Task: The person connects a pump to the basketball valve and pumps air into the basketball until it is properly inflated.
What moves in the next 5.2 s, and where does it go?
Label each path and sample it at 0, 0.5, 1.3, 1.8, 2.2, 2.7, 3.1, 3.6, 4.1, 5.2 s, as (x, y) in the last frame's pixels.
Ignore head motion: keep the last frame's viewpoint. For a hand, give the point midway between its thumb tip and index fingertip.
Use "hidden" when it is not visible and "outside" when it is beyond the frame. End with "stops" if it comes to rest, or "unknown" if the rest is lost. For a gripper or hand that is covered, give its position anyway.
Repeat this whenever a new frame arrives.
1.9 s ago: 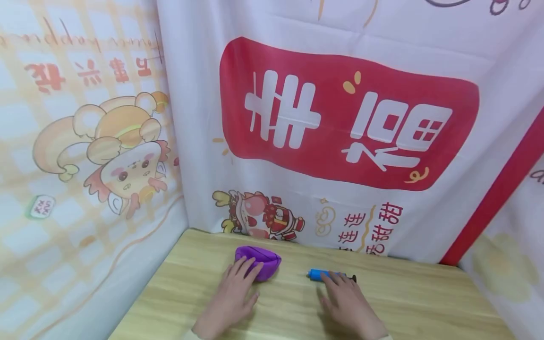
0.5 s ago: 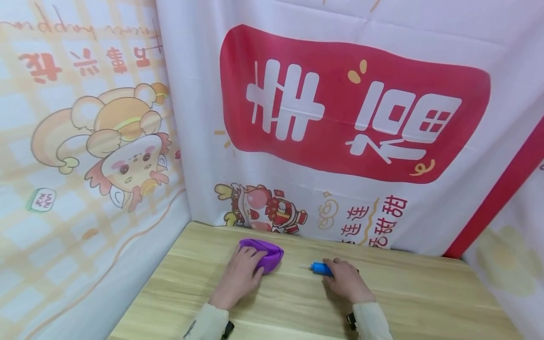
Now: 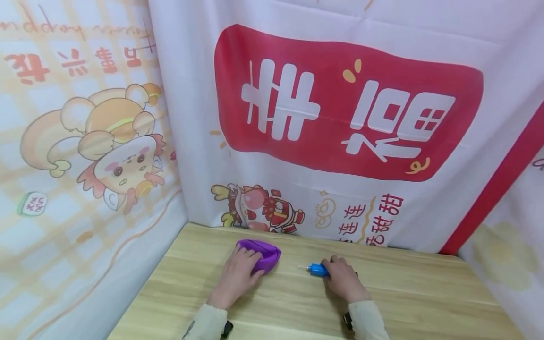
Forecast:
small purple basketball: (259, 255) (262, 258) (268, 274) (271, 276) (267, 270) (265, 268) (265, 268) (264, 268) (266, 271) (269, 276)
blue hand pump with black plunger: (328, 271) (327, 277) (324, 271) (321, 270) (319, 271) (314, 275) (312, 278) (309, 280) (306, 281) (294, 285)
left hand: (260, 263) (257, 263) (266, 267) (268, 265) (262, 258) (259, 257) (259, 257) (261, 259) (266, 268) (271, 276)
right hand: (319, 270) (318, 275) (314, 272) (312, 272) (311, 273) (305, 276) (305, 280) (299, 279) (295, 282) (287, 285)

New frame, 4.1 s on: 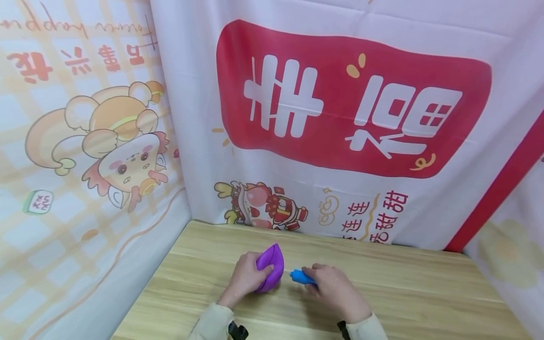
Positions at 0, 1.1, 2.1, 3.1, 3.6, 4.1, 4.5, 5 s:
small purple basketball: (269, 268) (272, 273) (274, 275) (267, 271) (256, 267) (257, 267) (262, 263) (254, 267)
blue hand pump with black plunger: (309, 279) (297, 283) (300, 283) (310, 285) (296, 286) stops
left hand: (269, 266) (274, 273) (275, 272) (268, 258) (258, 254) (258, 251) (275, 256) (298, 288)
right hand: (299, 279) (291, 283) (291, 285) (310, 290) (303, 292) (303, 297) stops

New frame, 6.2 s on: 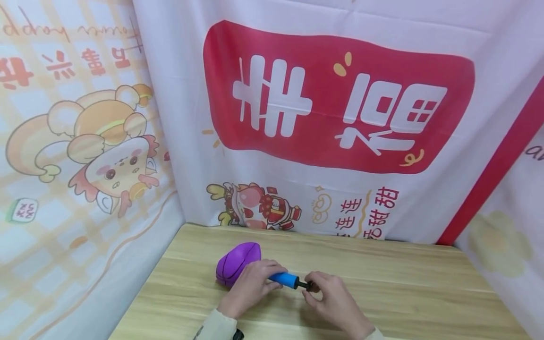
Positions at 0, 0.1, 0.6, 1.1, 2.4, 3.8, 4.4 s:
small purple basketball: (238, 263) (236, 262) (224, 260) (228, 262) (233, 263) (228, 262) (233, 264)
blue hand pump with black plunger: (283, 279) (280, 275) (269, 267) (274, 272) (279, 274) (274, 268) (280, 274)
left hand: (281, 277) (280, 275) (268, 267) (273, 271) (278, 274) (274, 269) (280, 274)
right hand: (299, 288) (303, 287) (320, 279) (315, 282) (308, 287) (322, 282) (305, 284)

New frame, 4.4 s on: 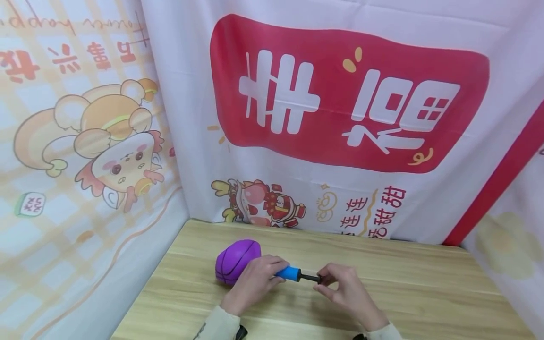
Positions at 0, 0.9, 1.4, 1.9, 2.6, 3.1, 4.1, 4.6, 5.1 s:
blue hand pump with black plunger: (285, 272) (285, 273) (273, 262) (277, 264) (289, 277) (285, 273) (283, 269) (289, 273) (288, 276)
left hand: (285, 272) (283, 274) (272, 263) (275, 265) (289, 277) (283, 274) (283, 269) (289, 273) (287, 277)
right hand: (310, 283) (312, 287) (325, 281) (322, 278) (307, 284) (311, 286) (323, 277) (308, 279) (313, 287)

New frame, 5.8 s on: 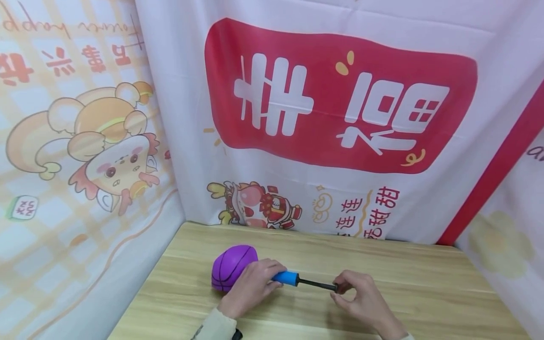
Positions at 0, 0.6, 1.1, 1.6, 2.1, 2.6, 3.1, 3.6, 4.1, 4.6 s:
right hand: (328, 290) (306, 285) (305, 289) (332, 291) (319, 290) (301, 286) (317, 293) (334, 295) (311, 289) (303, 287)

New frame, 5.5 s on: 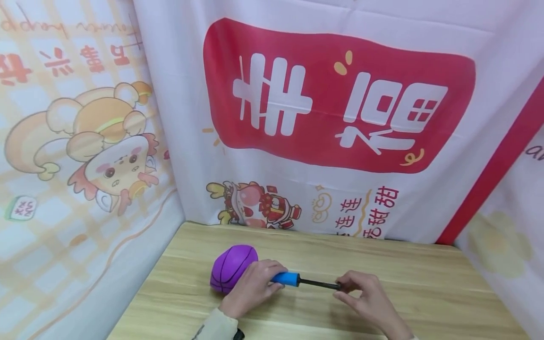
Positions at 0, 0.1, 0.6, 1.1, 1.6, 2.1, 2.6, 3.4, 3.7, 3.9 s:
right hand: (329, 290) (324, 287) (299, 278) (307, 283) (330, 285) (316, 283) (296, 280) (332, 289) (323, 290) (310, 286)

